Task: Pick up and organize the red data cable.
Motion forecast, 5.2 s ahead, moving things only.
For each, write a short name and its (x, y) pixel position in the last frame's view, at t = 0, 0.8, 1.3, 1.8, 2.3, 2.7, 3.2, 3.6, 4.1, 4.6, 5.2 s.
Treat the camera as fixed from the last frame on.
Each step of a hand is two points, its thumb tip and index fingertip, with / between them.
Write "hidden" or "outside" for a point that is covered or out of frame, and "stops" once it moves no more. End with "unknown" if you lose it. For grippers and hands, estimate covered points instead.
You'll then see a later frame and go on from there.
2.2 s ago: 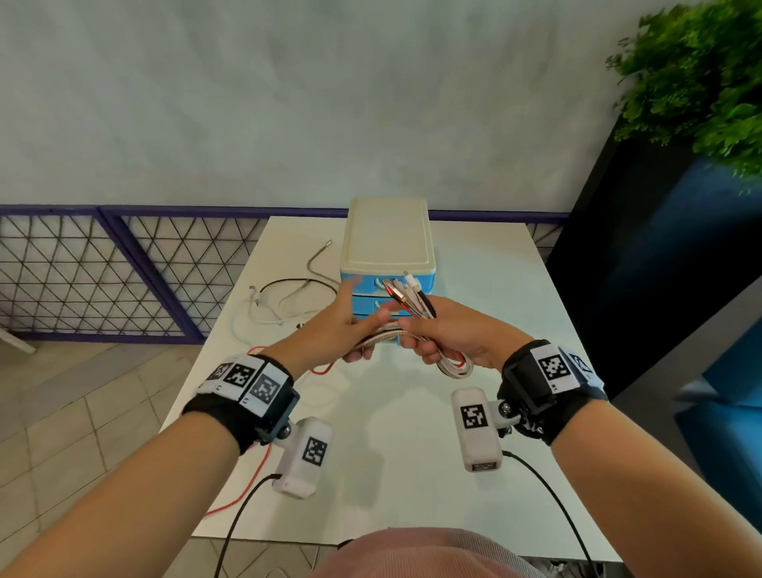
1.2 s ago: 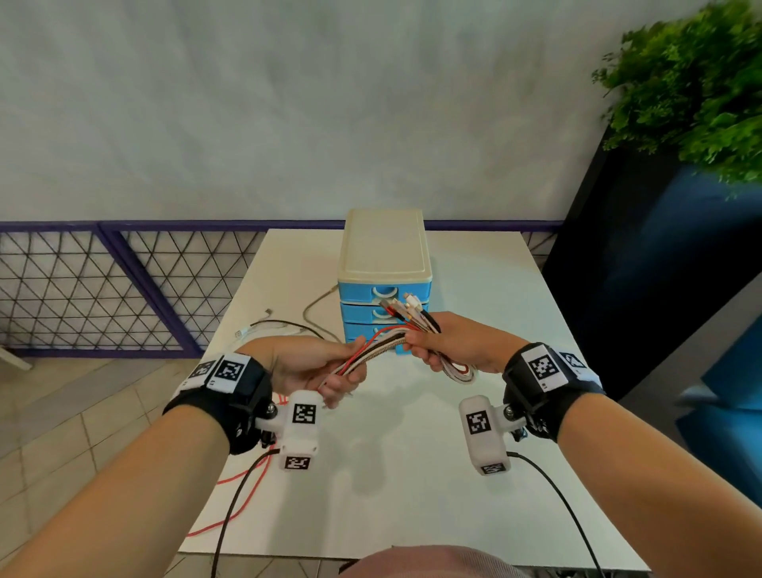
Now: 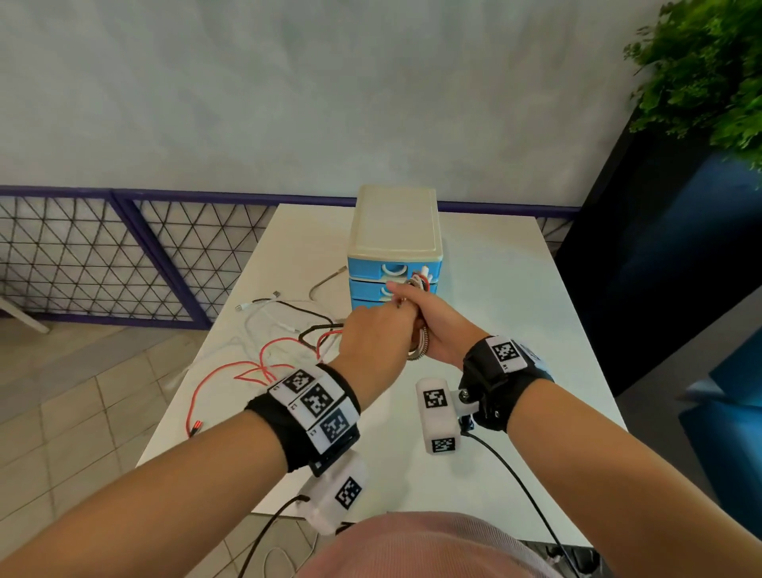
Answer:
bundle of red, white and black data cables: (418, 319) (427, 285) (457, 293) (499, 278) (451, 279) (464, 288) (426, 315) (435, 302) (430, 290) (424, 301) (423, 288)
left hand: (399, 322)/(406, 303) (420, 326)/(414, 361) (401, 342)/(385, 364) (316, 343)/(305, 352) (444, 335)/(437, 368) (401, 318)/(391, 333) (406, 298)/(401, 293) (399, 286)/(373, 311) (400, 271)/(395, 300) (432, 296)/(427, 311) (427, 306)/(413, 337)
right hand: (389, 281)/(387, 301) (435, 235)/(424, 256) (471, 241)/(459, 256) (513, 217)/(502, 231) (444, 241)/(438, 246) (457, 266)/(446, 265) (399, 294)/(379, 299) (407, 299)/(405, 302) (420, 249)/(407, 280) (400, 263)/(389, 285) (409, 250)/(397, 273)

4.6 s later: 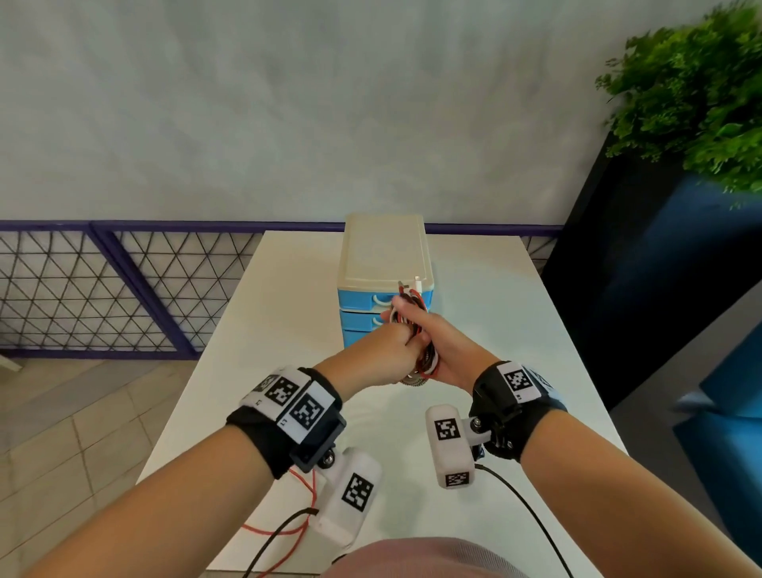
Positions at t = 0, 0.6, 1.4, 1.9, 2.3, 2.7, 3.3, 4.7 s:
bundle of red, white and black data cables: (418, 336) (416, 323) (437, 311) (443, 313) (415, 338) (414, 345) (454, 320) (412, 330)
left hand: (426, 331)/(421, 344) (421, 342)/(408, 374) (382, 350)/(371, 388) (380, 341)/(370, 355) (387, 316)/(387, 327) (390, 323)/(371, 336) (338, 379)/(325, 388) (407, 306)/(406, 329)
right hand: (392, 299)/(381, 321) (400, 284)/(389, 308) (445, 258)/(446, 277) (420, 280)/(421, 289) (384, 320)/(367, 329) (388, 347)/(383, 341) (438, 310)/(438, 304) (406, 279)/(377, 332)

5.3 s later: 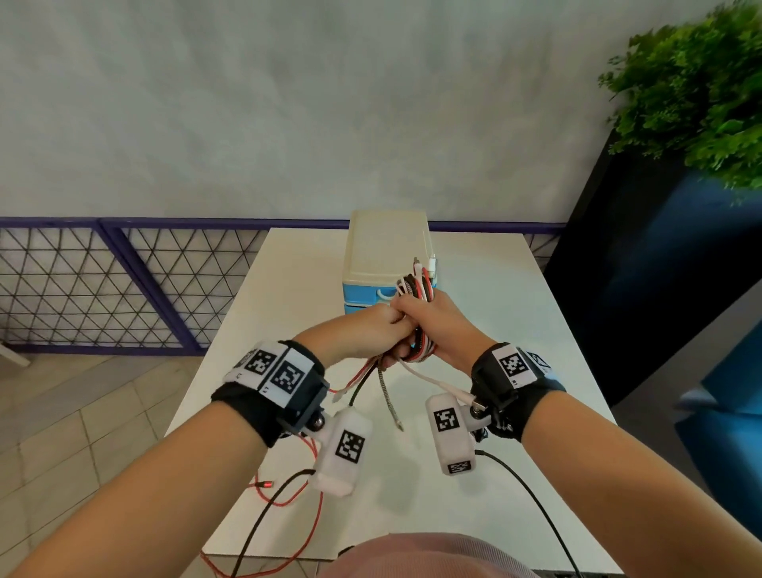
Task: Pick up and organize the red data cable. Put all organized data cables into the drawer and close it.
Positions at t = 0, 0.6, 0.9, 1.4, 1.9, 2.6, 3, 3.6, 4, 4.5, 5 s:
bundle of red, white and black data cables: (418, 316) (441, 302) (446, 302) (442, 329) (432, 333) (410, 345) (406, 354) (422, 338) (409, 339) (422, 325) (421, 329)
left hand: (416, 316)/(409, 341) (394, 331)/(397, 362) (392, 349)/(401, 375) (381, 358)/(375, 358) (386, 351)/(399, 348) (393, 359)/(391, 306) (393, 369)/(390, 272) (375, 310)/(372, 335) (383, 297)/(380, 322) (399, 294)/(408, 302) (421, 313)/(422, 328)
right hand: (394, 305)/(397, 314) (430, 281)/(431, 283) (436, 281)/(438, 282) (420, 319)/(418, 320) (406, 315)/(407, 322) (378, 341)/(376, 330) (372, 359)/(370, 343) (396, 332)/(394, 318) (381, 334)/(380, 315) (397, 312)/(398, 304) (411, 277)/(375, 304)

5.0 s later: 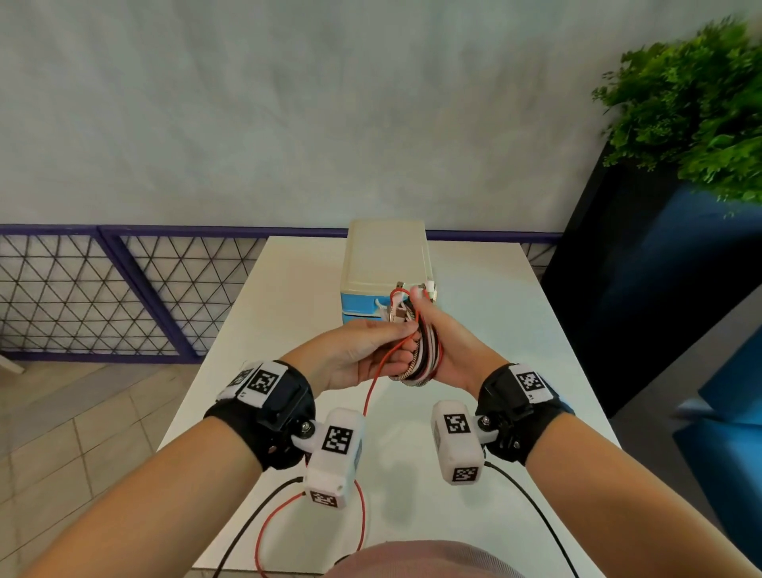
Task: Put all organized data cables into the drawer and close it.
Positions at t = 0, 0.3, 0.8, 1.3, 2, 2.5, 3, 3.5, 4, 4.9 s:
bundle of red, white and black data cables: (419, 340) (421, 327) (431, 323) (410, 340) (420, 340) (438, 316) (443, 321) (415, 345) (438, 340) (412, 338)
left hand: (418, 323)/(420, 338) (412, 320)/(413, 336) (372, 357)/(377, 371) (379, 304)/(379, 318) (415, 321)/(422, 331) (399, 333)/(399, 350) (367, 377)/(372, 386) (379, 328)/(380, 330) (348, 334)/(350, 350) (418, 344)/(411, 354)
right hand: (409, 288)/(373, 314) (394, 312)/(395, 309) (406, 315)/(405, 309) (389, 329)/(384, 322) (403, 286)/(378, 318) (421, 299)/(425, 295) (415, 294)/(414, 305) (384, 331)/(385, 323) (419, 332)/(422, 321) (389, 329)/(390, 321)

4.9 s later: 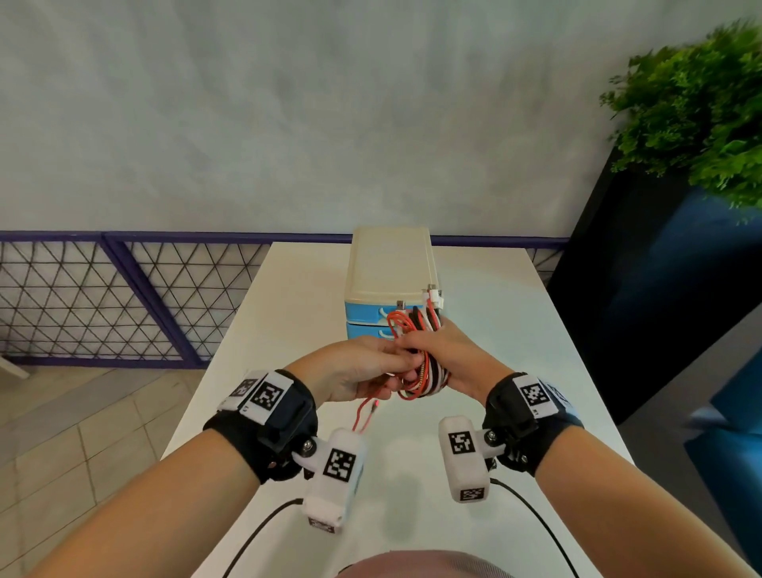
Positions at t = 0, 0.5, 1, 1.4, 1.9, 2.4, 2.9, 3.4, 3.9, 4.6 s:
bundle of red, white and black data cables: (418, 350) (447, 335) (424, 355) (438, 360) (436, 351) (441, 342) (439, 350) (421, 364) (415, 394) (403, 385)
left hand: (423, 357)/(417, 367) (381, 368)/(390, 377) (399, 343)/(401, 351) (393, 345)/(367, 363) (412, 341)/(422, 350) (420, 346)/(425, 361) (389, 348)/(393, 349) (383, 339)/(374, 329) (387, 372)/(413, 342) (385, 370)/(386, 353)
right hand: (394, 341)/(395, 332) (422, 319)/(417, 319) (394, 345)/(392, 332) (408, 347)/(407, 340) (407, 311)/(395, 319) (418, 325)/(418, 321) (415, 327)/(411, 331) (399, 359)/(389, 341) (384, 393)/(379, 399) (365, 384)/(379, 365)

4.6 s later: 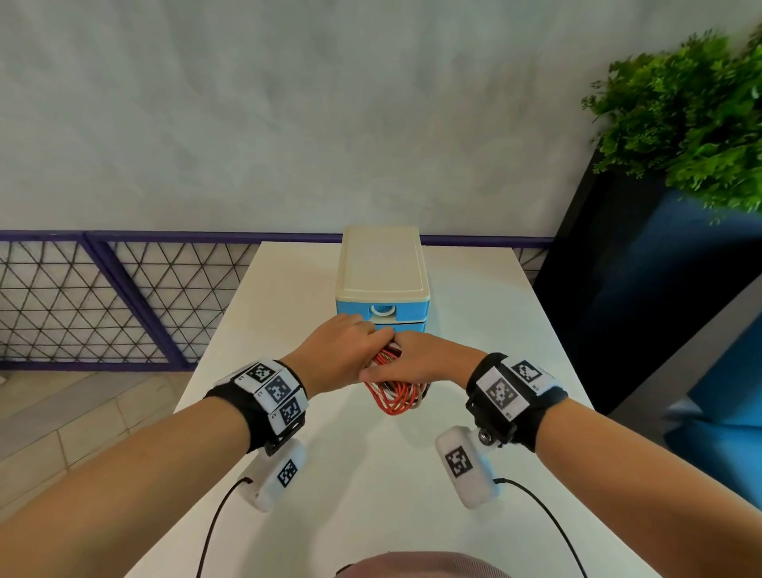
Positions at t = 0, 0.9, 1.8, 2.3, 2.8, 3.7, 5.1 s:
bundle of red, white and black data cables: (394, 381) (389, 359) (399, 336) (393, 347) (383, 332) (395, 320) (374, 327)
blue plastic drawer: (382, 311) (382, 311) (382, 311) (382, 311) (381, 311) (381, 344) (377, 350)
left hand: (377, 367)/(378, 349) (374, 372)/(382, 347) (376, 361)/(376, 376) (319, 309)/(345, 301) (335, 304)/(363, 292) (358, 357)/(370, 287) (367, 314)/(370, 293)
right hand: (357, 380)/(370, 362) (388, 384)/(387, 366) (404, 362)/(406, 345) (411, 365)/(386, 316) (397, 357)/(385, 324) (408, 347)/(410, 326) (356, 321)/(394, 306)

